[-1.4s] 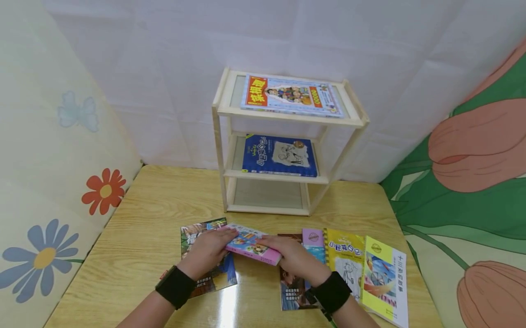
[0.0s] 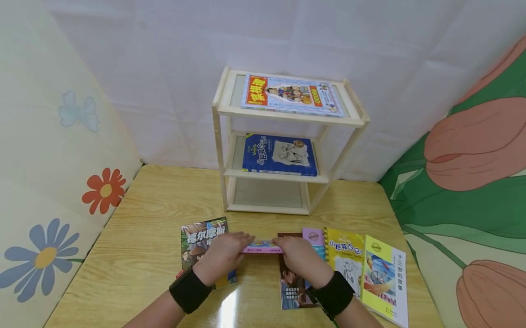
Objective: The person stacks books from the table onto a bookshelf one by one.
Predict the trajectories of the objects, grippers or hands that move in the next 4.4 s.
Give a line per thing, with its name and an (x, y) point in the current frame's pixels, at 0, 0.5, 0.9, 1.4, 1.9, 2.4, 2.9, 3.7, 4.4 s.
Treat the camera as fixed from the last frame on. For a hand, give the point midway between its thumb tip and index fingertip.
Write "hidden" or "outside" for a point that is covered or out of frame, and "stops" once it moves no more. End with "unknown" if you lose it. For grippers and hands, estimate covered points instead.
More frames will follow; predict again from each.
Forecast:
pink and white illustrated book: (261, 246) (266, 241) (270, 225) (282, 192) (284, 172) (282, 163) (278, 170) (278, 168) (279, 160)
left hand: (242, 247) (247, 243) (253, 226) (263, 194) (266, 177) (262, 170) (260, 175) (260, 182) (259, 173)
right hand: (270, 247) (276, 240) (285, 225) (300, 197) (302, 179) (293, 171) (288, 175) (282, 182) (285, 173)

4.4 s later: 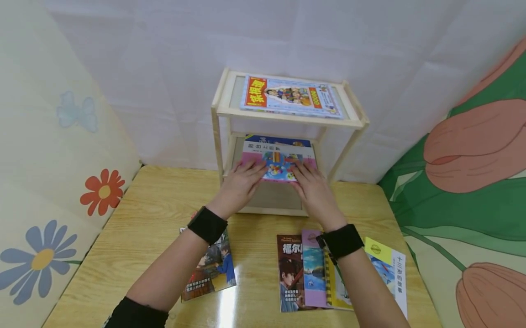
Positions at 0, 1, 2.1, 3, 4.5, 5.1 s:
dark green detective comic book: (210, 261) (210, 261) (210, 261) (210, 261) (207, 258) (222, 260)
left hand: (259, 174) (260, 165) (260, 164) (258, 169) (193, 235) (190, 249)
right hand: (284, 175) (282, 165) (283, 165) (286, 168) (205, 290) (226, 272)

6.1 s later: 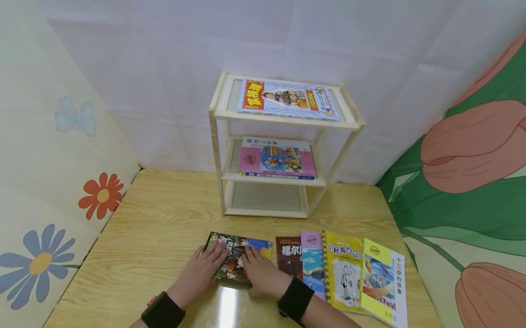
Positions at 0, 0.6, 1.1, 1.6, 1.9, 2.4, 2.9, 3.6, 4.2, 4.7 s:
dark green detective comic book: (236, 258) (241, 254) (243, 255) (244, 245) (248, 230) (265, 209) (278, 186) (280, 166) stops
left hand: (214, 265) (220, 262) (220, 260) (221, 247) (227, 234) (242, 214) (256, 192) (260, 172) (257, 177) (264, 182)
right hand: (237, 275) (248, 262) (256, 261) (261, 251) (266, 233) (288, 217) (304, 195) (299, 175) (286, 184) (284, 183)

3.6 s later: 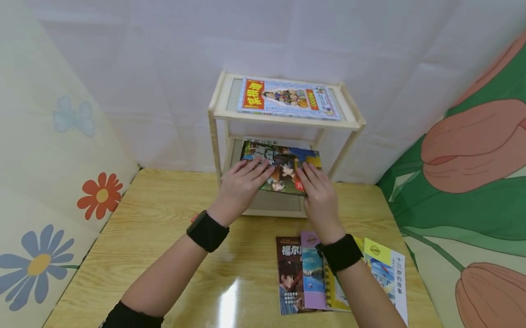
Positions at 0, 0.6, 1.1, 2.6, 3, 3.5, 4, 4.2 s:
dark green detective comic book: (280, 167) (278, 168) (278, 166) (278, 153) stops
left hand: (260, 172) (257, 177) (264, 182) (261, 166) unknown
right hand: (299, 175) (286, 185) (284, 183) (284, 166) stops

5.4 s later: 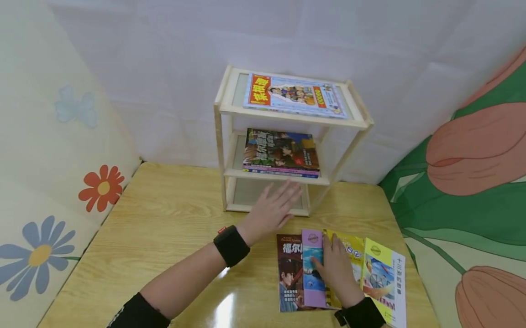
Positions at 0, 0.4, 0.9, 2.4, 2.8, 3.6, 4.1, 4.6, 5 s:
yellow cartoon diary book: (350, 263) (345, 267) (344, 268) (330, 265) (326, 265) (319, 263) (311, 251) (303, 241) (300, 235)
left hand: (290, 204) (296, 261) (301, 273) (298, 258) (296, 253) (290, 251) (282, 243) (278, 240) (277, 231)
right hand: (312, 248) (319, 252) (322, 255) (303, 263) (297, 265) (300, 279) (307, 270) (314, 257) (318, 250)

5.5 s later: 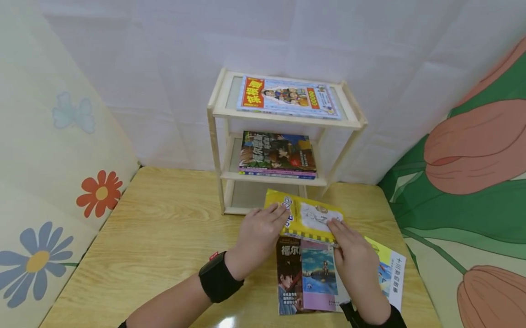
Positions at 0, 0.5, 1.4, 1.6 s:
yellow cartoon diary book: (302, 216) (306, 197) (303, 119) (295, 108)
left hand: (280, 216) (279, 203) (267, 132) (261, 121)
right hand: (329, 233) (338, 216) (334, 136) (324, 124)

